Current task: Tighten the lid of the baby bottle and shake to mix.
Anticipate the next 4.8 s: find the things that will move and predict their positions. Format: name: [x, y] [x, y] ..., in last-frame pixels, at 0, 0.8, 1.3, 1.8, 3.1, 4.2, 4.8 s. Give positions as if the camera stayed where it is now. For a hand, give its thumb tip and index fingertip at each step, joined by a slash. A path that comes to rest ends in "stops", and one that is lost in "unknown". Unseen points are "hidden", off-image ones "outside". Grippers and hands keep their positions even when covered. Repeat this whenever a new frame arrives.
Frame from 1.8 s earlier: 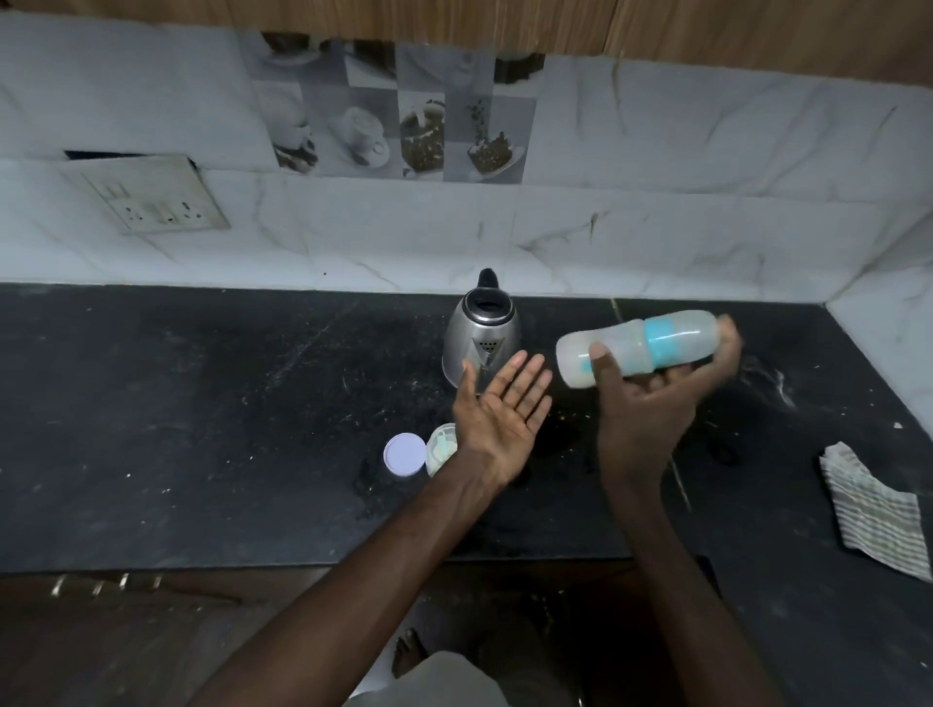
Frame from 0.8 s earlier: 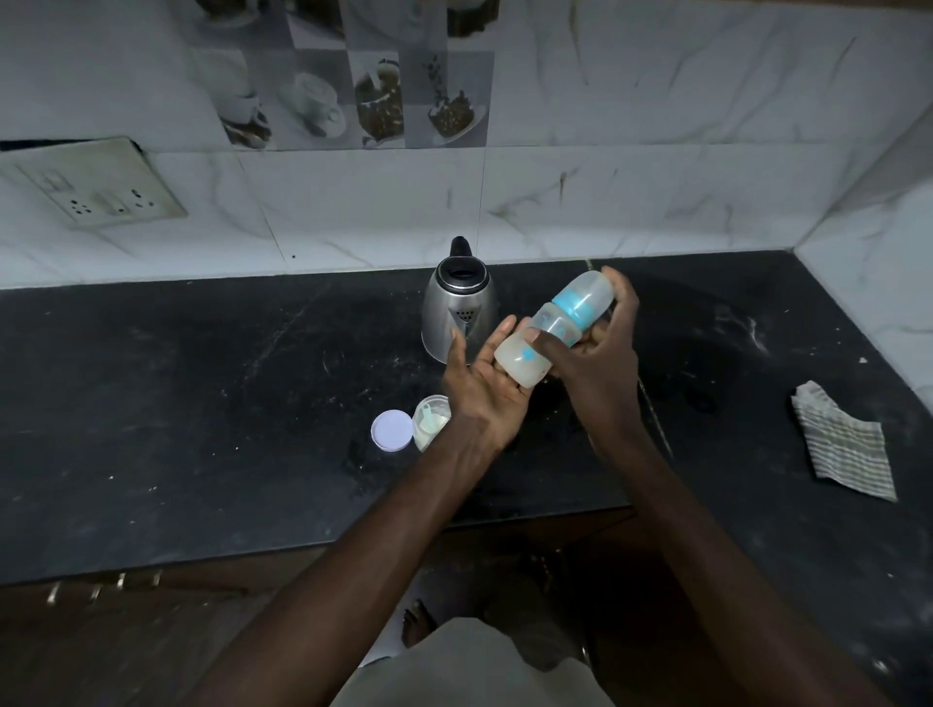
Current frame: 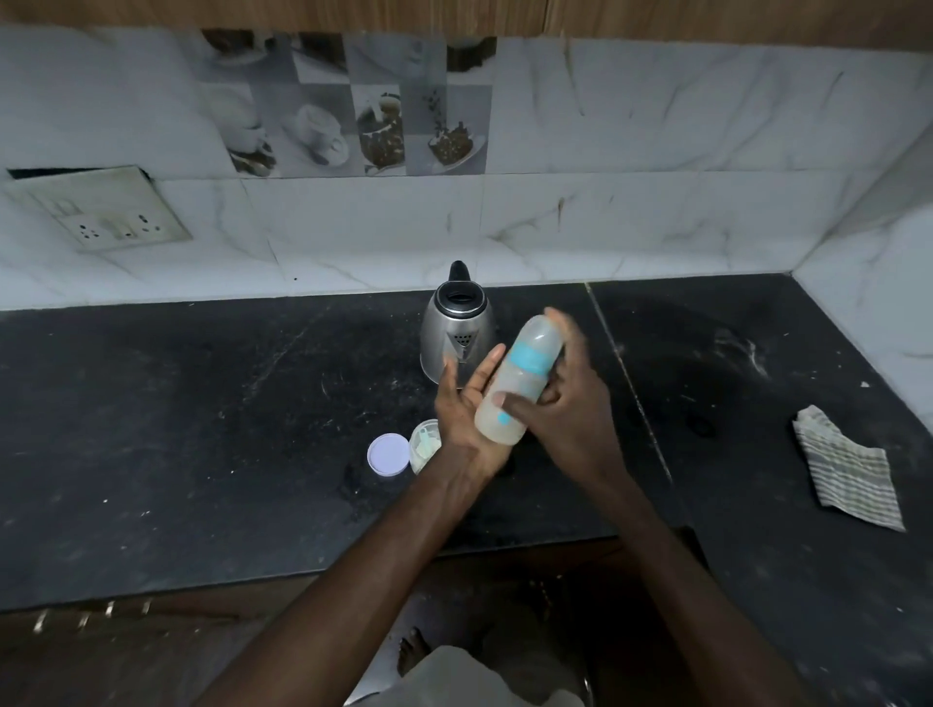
baby bottle with blue collar: [519, 379] [545, 359] [525, 359] [509, 360] [525, 360] [592, 327] [524, 373]
left hand: [461, 355]/[510, 357] [467, 354]/[513, 357] [459, 355]/[506, 357] [448, 356]/[493, 362] [453, 352]/[499, 355] [448, 347]/[494, 349] [441, 354]/[489, 357]
right hand: [507, 386]/[565, 307] [532, 362]/[607, 297] [516, 359]/[588, 292] [499, 364]/[569, 301] [519, 365]/[575, 301] [551, 344]/[641, 303] [508, 392]/[568, 324]

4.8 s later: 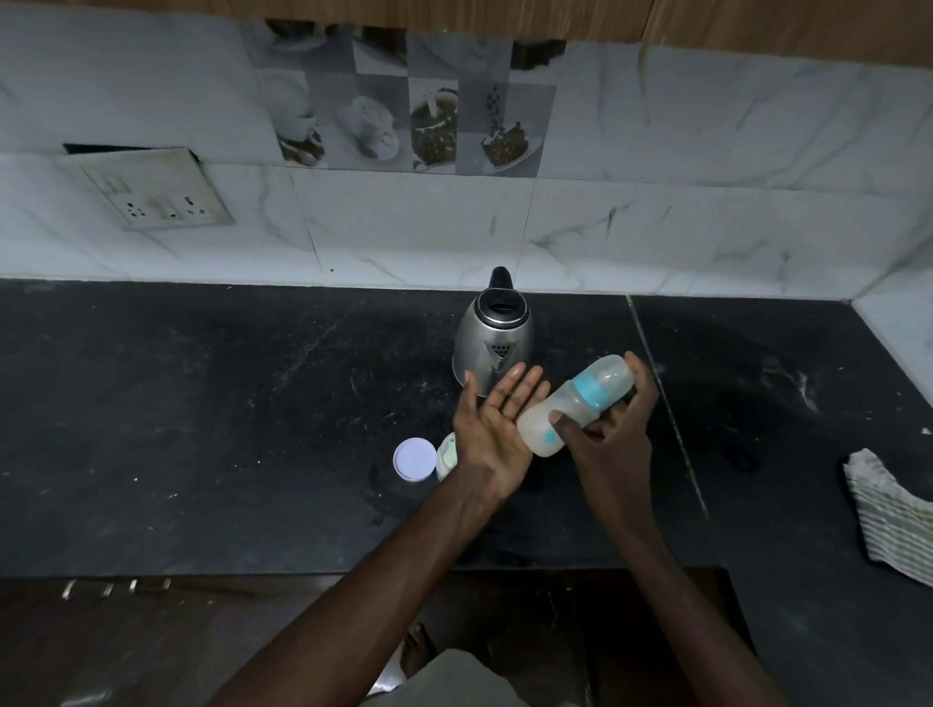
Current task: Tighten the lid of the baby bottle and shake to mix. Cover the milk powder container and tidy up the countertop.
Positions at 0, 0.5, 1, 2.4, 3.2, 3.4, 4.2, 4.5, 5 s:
baby bottle with blue collar: [576, 404] [566, 418] [556, 427] [530, 461] stops
round lavender lid: [414, 459] [414, 459] [414, 459] [416, 459] [421, 455] [406, 438] [473, 418] [460, 448] [457, 451]
left hand: [483, 370]/[532, 375] [482, 371]/[532, 374] [485, 373]/[535, 375] [406, 454]/[398, 429] [428, 469]/[408, 426] [423, 455]/[383, 416] [496, 463]/[437, 394] [483, 491]/[422, 416] [480, 489]/[427, 421]
right hand: [553, 419]/[626, 354] [542, 429]/[620, 352] [544, 435]/[577, 372] [524, 478]/[542, 446] [545, 473]/[556, 426] [569, 441]/[568, 406] [458, 441]/[465, 394] [464, 478]/[455, 423] [461, 479]/[458, 426]

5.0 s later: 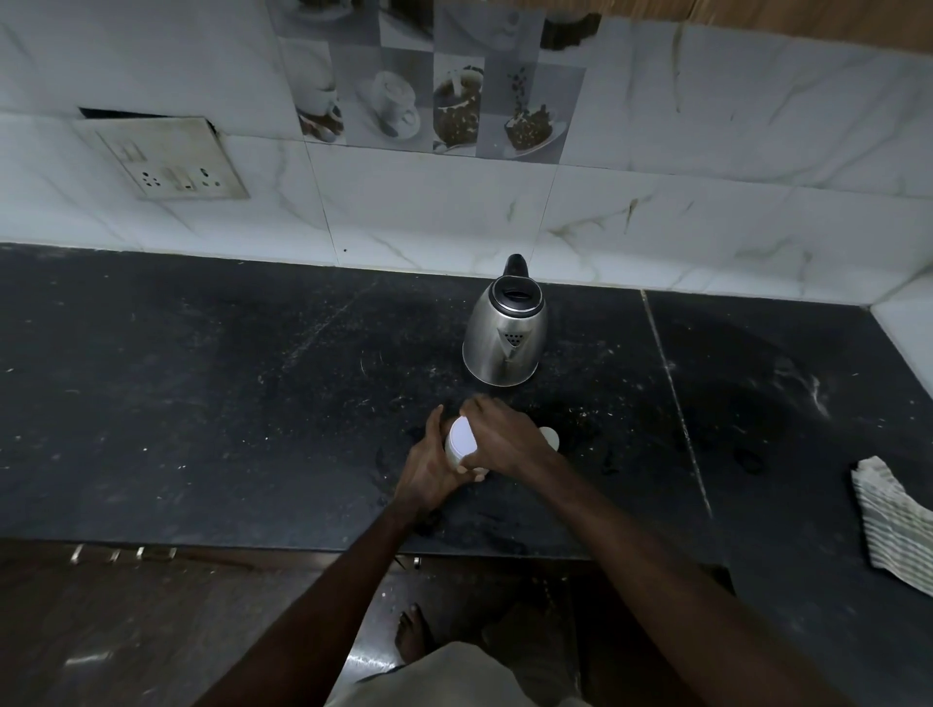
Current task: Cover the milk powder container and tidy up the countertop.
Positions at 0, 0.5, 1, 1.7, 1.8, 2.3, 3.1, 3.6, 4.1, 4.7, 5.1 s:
baby bottle with blue collar: [547, 443] [547, 443] [547, 443] [547, 443] [547, 443] [547, 442] [548, 441] [548, 408] [547, 392] [550, 383] [549, 379]
round lavender lid: [465, 437] [466, 439] [462, 444] [456, 442] [456, 441] [468, 437] [483, 423] [484, 395] [492, 384] [497, 377] [497, 376]
small clear milk powder jar: [459, 456] [464, 456] [456, 456] [452, 455] [452, 455] [466, 453] [482, 438] [485, 410] [493, 398] [497, 392] [497, 390]
left hand: [487, 475]/[437, 406] [487, 476]/[440, 411] [488, 473]/[445, 420] [486, 473]/[444, 419] [486, 473]/[444, 419] [488, 472]/[446, 414] [502, 455]/[459, 403] [497, 430]/[466, 386] [498, 426]/[474, 373] [494, 419]/[475, 372] [495, 418]/[473, 373]
right hand: [468, 465]/[468, 412] [452, 441]/[480, 411] [466, 459]/[456, 419] [467, 444]/[462, 424] [468, 432]/[466, 424] [495, 435]/[493, 399] [541, 471]/[548, 437] [531, 438]/[543, 411] [530, 419]/[543, 390] [534, 410]/[544, 384] [532, 407]/[543, 382]

